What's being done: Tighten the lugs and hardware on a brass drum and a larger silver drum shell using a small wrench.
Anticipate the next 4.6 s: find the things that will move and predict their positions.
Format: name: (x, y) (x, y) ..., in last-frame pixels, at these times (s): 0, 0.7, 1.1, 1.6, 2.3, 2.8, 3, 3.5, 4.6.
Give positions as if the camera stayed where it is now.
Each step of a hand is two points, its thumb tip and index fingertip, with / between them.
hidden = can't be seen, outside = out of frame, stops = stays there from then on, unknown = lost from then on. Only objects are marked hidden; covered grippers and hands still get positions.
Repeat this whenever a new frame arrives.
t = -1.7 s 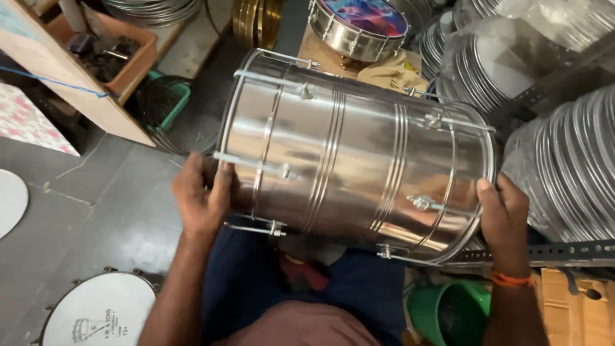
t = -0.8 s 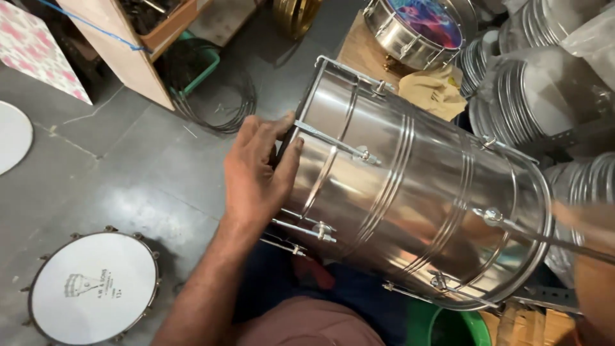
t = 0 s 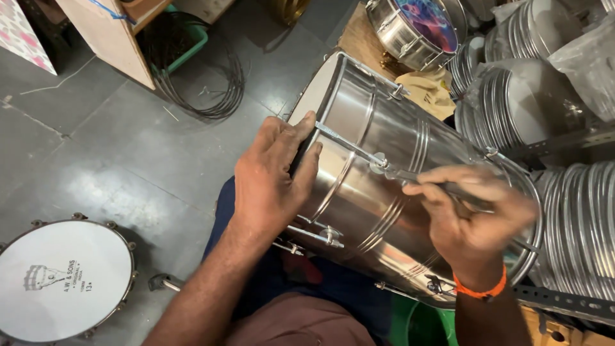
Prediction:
large silver drum: (404, 183) (401, 183) (403, 189) (405, 186) (407, 184) (415, 192) (415, 183) (414, 190) (426, 186)
small steel wrench: (450, 190) (468, 171) (434, 166) (424, 191) (427, 195) (448, 124) (444, 187) (422, 127) (405, 197)
left hand: (316, 148)/(311, 115) (312, 155)/(307, 120) (314, 152)/(308, 118) (314, 150)/(310, 115) (314, 152)/(304, 125) (315, 146)/(307, 126) stops
right hand: (425, 188)/(476, 178) (479, 164)/(500, 147) (438, 143)/(444, 139) (416, 196)/(427, 196) (422, 191)/(429, 197) (460, 99)/(463, 88) (440, 179)/(449, 181) (478, 100)/(478, 88) (378, 203)/(388, 215)

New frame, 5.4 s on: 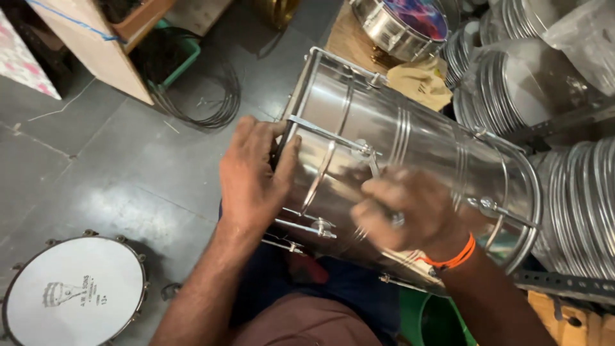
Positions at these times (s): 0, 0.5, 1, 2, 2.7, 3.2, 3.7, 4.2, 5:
large silver drum: (404, 175) (402, 183) (401, 181) (402, 182) (400, 181) (393, 189) (377, 182) (363, 171) (378, 181)
small steel wrench: (382, 187) (396, 108) (554, 261) hidden hidden (521, 167) (325, 161) (234, 233) (431, 145)
left hand: (295, 139)/(284, 127) (291, 140)/(277, 132) (268, 228)/(248, 215) (294, 147)/(274, 142) (287, 124)/(279, 142) (276, 182)/(270, 161) (276, 187)/(265, 163) (274, 194)/(265, 169) (291, 154)/(279, 109)
right hand: (361, 188)/(378, 197) (411, 73)/(402, 45) (539, 253)/(538, 258) (530, 169)/(522, 181) (527, 167)/(518, 173) (489, 163)/(488, 151) (321, 173)/(298, 157) (257, 239)/(219, 236) (473, 140)/(468, 142)

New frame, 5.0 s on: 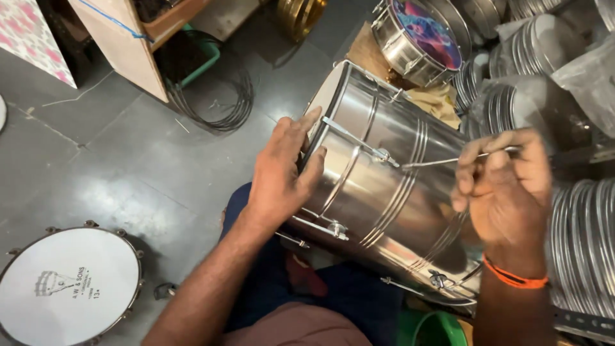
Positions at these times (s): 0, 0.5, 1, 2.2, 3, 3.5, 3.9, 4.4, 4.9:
large silver drum: (406, 187) (409, 181) (414, 179) (409, 186) (414, 187) (419, 182) (418, 186) (418, 181) (418, 186)
small steel wrench: (459, 159) (431, 186) (429, 122) (470, 142) (450, 118) (400, 190) (425, 132) (410, 186) (422, 133)
right hand: (504, 158)/(496, 160) (435, 197)/(436, 204) (447, 89)/(436, 87) (497, 131)/(508, 120) (509, 88)/(492, 87) (375, 221)/(390, 223) (468, 90)/(446, 102) (397, 214)/(416, 217) (460, 94)/(445, 97)

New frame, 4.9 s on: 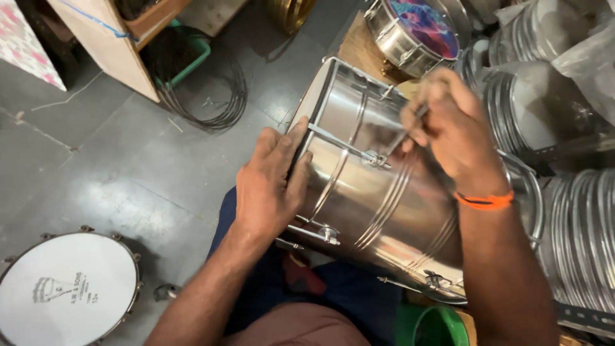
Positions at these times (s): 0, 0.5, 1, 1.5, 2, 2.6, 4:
large silver drum: (406, 185) (405, 181) (406, 178) (404, 185) (409, 177) (409, 168) (404, 183)
small steel wrench: (408, 130) (409, 187) (425, 160) (498, 211) (545, 243) (563, 173) (393, 154)
left hand: (308, 156)/(303, 118) (305, 151)/(299, 112) (306, 153)/(301, 113) (282, 193)/(264, 160) (271, 209)/(256, 198) (316, 124)/(309, 117) (298, 136)/(299, 103)
right hand: (444, 88)/(430, 92) (407, 216)/(414, 208) (426, 148)/(433, 146) (608, 198)/(584, 195) (528, 234)/(529, 247) (543, 172)/(533, 184) (371, 157)/(388, 144)

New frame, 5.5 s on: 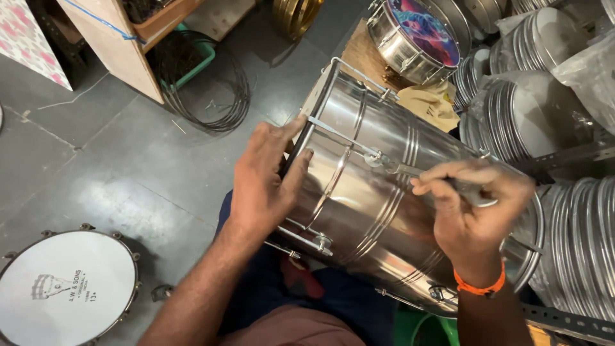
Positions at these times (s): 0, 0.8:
small steel wrench: (437, 181) (493, 165)
right hand: (438, 189)/(475, 170) (480, 155)/(483, 149)

